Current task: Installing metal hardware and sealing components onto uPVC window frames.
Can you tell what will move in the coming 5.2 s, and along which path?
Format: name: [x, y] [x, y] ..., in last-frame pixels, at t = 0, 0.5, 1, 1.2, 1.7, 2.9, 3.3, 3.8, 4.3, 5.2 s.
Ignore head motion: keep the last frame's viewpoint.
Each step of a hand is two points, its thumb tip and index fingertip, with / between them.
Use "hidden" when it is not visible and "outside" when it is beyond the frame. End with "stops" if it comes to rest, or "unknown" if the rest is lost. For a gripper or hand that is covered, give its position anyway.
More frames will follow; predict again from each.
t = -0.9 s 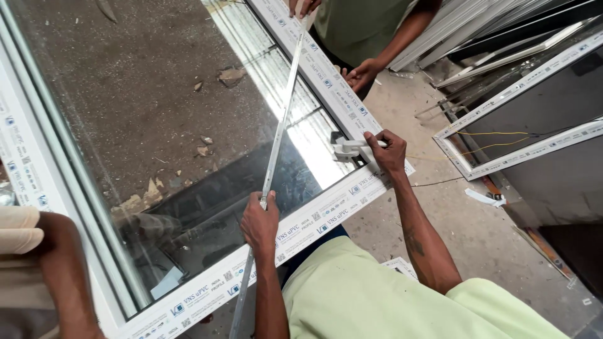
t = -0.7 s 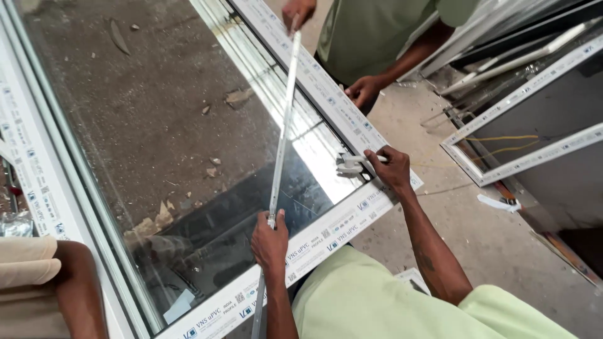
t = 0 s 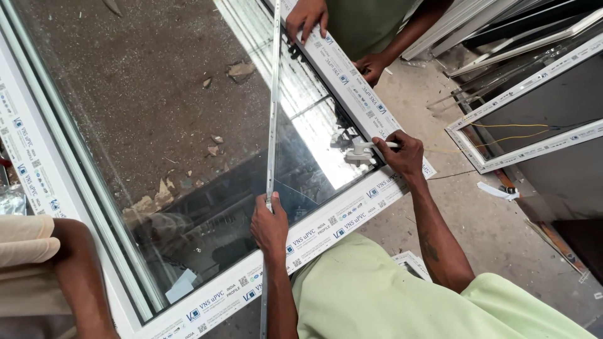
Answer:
long metal espagnolette strip: [271, 146] [272, 149] [274, 149] [273, 148] [272, 143] [264, 155] [261, 154] [265, 153] [264, 152] [264, 157]
white window handle: [369, 145] [362, 146] [365, 143] [365, 143] [365, 144] [385, 140] [387, 135] [398, 117] [391, 116] [383, 123]
left hand: [276, 194]/[271, 198] [277, 195]/[272, 199] [276, 196]/[267, 199] [275, 195]/[269, 201] [272, 193]/[272, 199] [264, 194]/[261, 205] [262, 198]/[260, 209] [267, 192]/[265, 203] [265, 191]/[264, 203] [266, 196]/[263, 207]
right hand: [375, 140]/[388, 146] [370, 143]/[387, 148] [371, 143]/[385, 142] [370, 142]/[385, 141] [371, 144]/[386, 141] [389, 136]/[399, 142] [408, 125]/[404, 131] [424, 118]/[410, 122] [416, 115]/[405, 117] [402, 127]/[390, 130]

